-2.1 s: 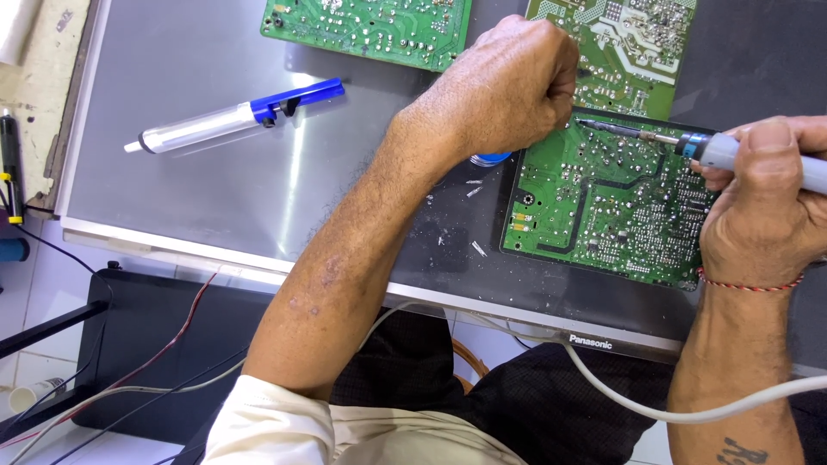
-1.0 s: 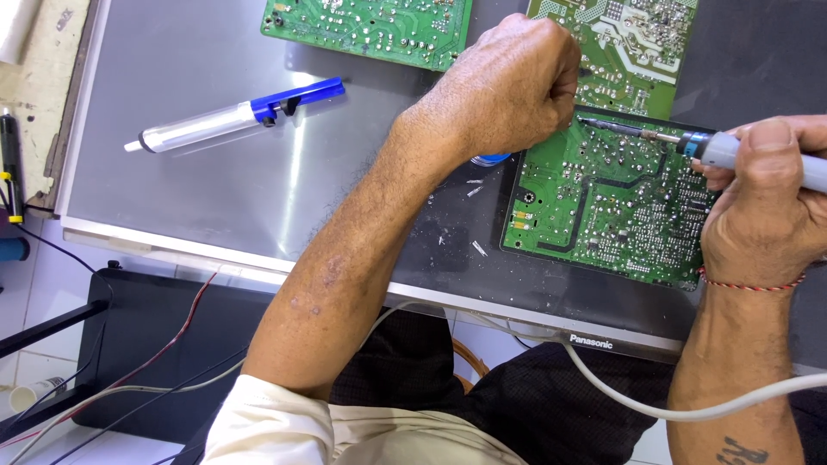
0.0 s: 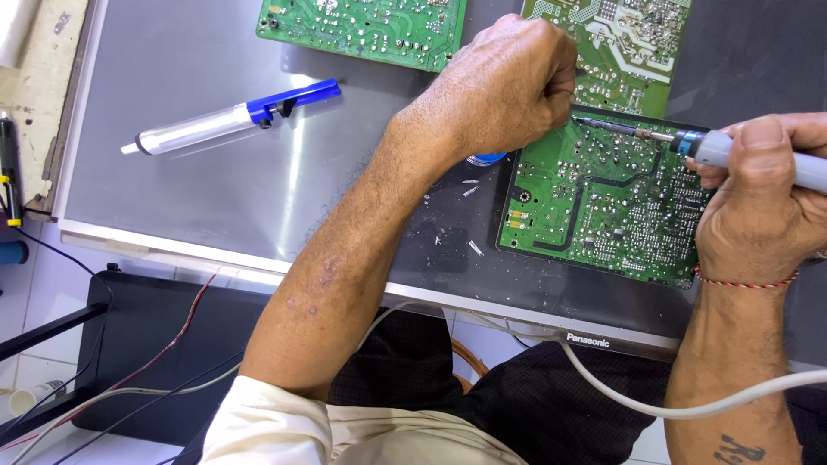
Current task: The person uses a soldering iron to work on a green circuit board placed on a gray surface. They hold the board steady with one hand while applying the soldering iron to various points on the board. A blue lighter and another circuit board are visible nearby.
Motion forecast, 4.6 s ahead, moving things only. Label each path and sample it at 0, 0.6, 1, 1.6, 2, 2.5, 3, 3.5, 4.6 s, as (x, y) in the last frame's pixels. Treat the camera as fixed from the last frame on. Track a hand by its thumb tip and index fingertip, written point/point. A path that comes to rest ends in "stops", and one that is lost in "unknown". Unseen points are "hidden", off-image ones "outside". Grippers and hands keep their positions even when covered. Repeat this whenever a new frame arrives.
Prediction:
right hand: (759, 126)/(747, 141) (759, 125)/(747, 139) (761, 125)/(746, 140) (761, 124)/(741, 137) (767, 123)/(744, 138) (759, 124)/(740, 141) (764, 124)/(743, 140) (761, 121)/(741, 141) (746, 121)/(727, 143)

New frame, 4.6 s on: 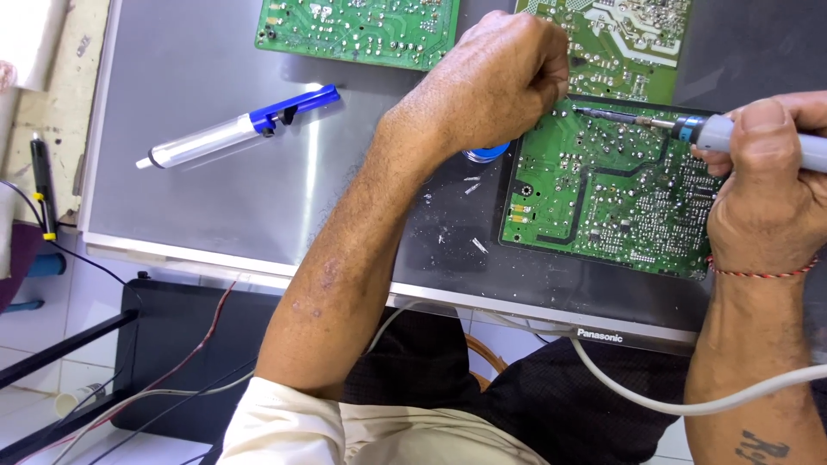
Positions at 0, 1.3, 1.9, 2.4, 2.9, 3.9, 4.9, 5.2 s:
left hand: (533, 83)/(541, 100) (541, 65)/(542, 74) (538, 67)/(537, 76) (538, 69)/(538, 74) (526, 88)/(530, 101) (548, 91)/(545, 105) (540, 91)/(536, 102) (529, 93)/(532, 102)

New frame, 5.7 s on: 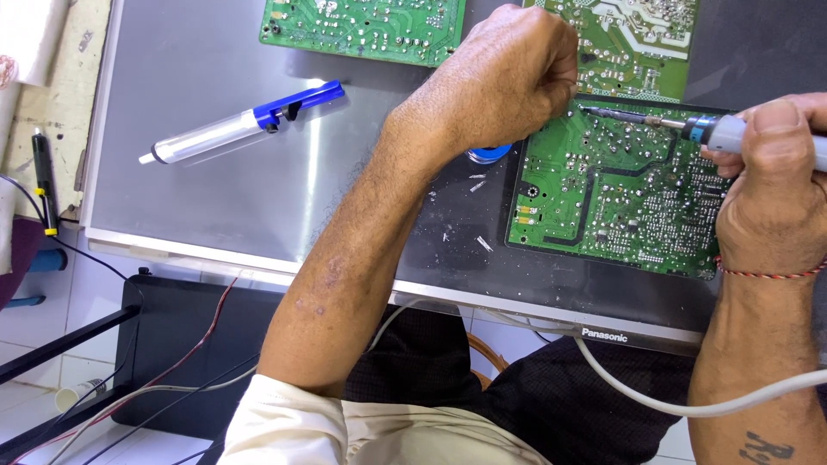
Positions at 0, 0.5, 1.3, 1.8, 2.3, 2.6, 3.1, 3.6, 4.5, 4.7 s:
gray-handled soldering iron: (734, 134) (735, 133) (738, 134) (734, 132) (738, 134) (769, 143) (804, 137) (814, 138) outside outside
thin solder wire: (575, 101) (575, 99) (574, 100) (574, 99) (574, 98) (572, 92) (587, 80) (602, 61) (632, 38) (637, 71)
left hand: (535, 88)/(542, 98) (535, 85)/(541, 93) (528, 86)/(534, 97) (531, 83)/(539, 97) (534, 77)/(535, 93) (544, 74)/(543, 88) (565, 60)/(565, 78) (568, 50)/(584, 67) (605, 38)/(641, 22) (635, 92)/(619, 77)
right hand: (767, 107)/(749, 129) (776, 104)/(746, 124) (771, 108)/(743, 131) (775, 104)/(745, 126) (777, 109)/(743, 126) (803, 129)/(769, 149) outside/(811, 126) outside/(823, 129) outside outside

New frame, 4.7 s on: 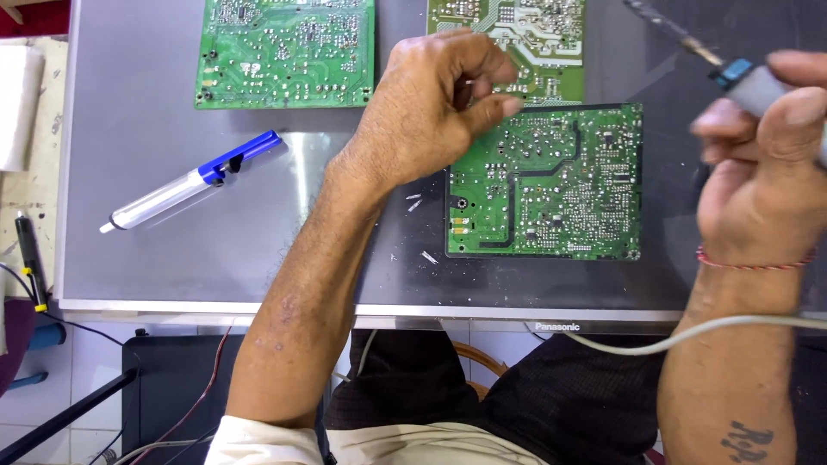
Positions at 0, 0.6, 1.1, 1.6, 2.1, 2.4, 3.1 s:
gray-handled soldering iron: (760, 93) (740, 123) (713, 122) (692, 120) (788, 96) (791, 121) (794, 141)
thin solder wire: (514, 88) (504, 89) (498, 91) (492, 90) (508, 56) (533, 54) (575, 101)
left hand: (519, 105)/(500, 96) (511, 107)/(521, 67) (513, 130)/(518, 82) (508, 126)/(514, 85) (488, 50)/(497, 56) (515, 54)/(524, 50) (570, 92)/(559, 93)
right hand: (807, 102)/(776, 66) (704, 105)/(718, 57) (663, 100)/(687, 60) (637, 103)/(662, 66) (794, 111)/(790, 52) outside/(792, 95) outside/(809, 144)

